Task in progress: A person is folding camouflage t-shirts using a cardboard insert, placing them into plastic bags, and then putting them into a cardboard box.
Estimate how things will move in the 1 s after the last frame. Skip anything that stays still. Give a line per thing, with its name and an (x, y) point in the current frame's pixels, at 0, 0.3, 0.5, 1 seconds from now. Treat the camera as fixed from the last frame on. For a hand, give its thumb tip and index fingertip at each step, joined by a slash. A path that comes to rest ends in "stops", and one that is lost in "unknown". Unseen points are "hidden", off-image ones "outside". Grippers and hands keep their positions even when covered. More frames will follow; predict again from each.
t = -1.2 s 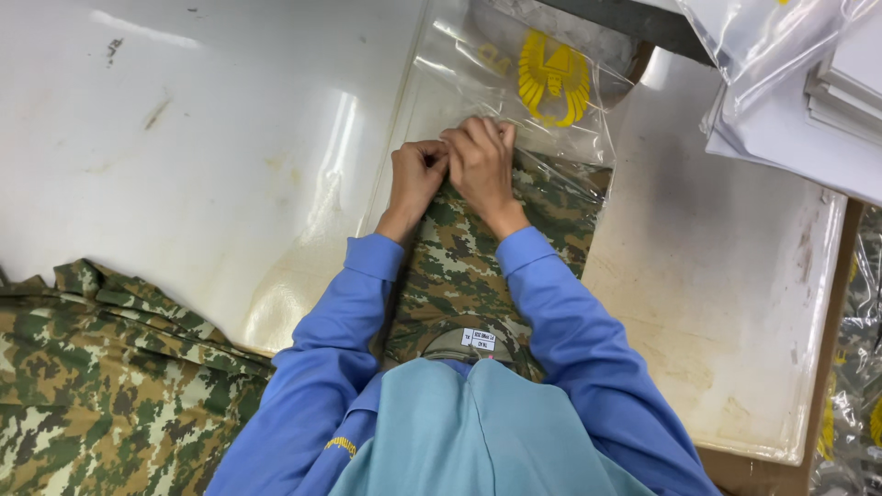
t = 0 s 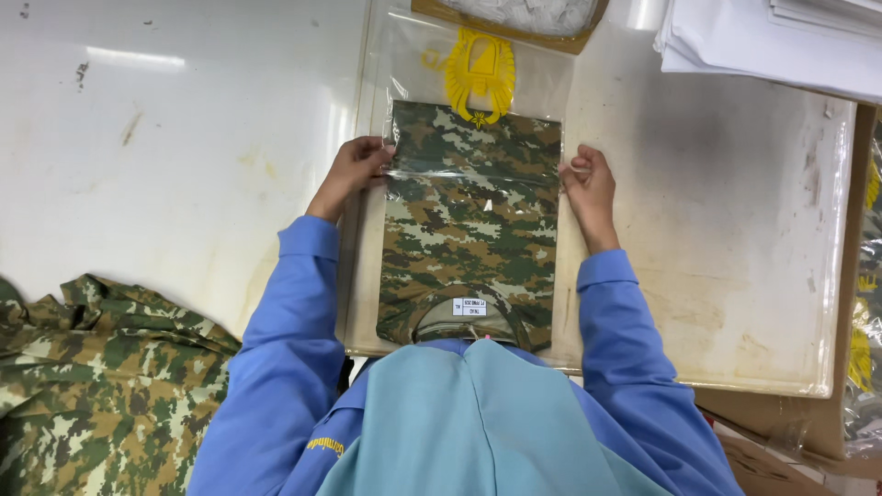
clear plastic bag with yellow emblem: (477, 94) (480, 142) (476, 184) (475, 252)
left hand: (395, 164)/(384, 155) (403, 230)/(398, 217) (399, 290)/(392, 273) (399, 379)/(388, 379)
right hand: (562, 181)/(579, 164) (553, 225)/(558, 213) (549, 282)/(549, 272) (550, 383)/(550, 378)

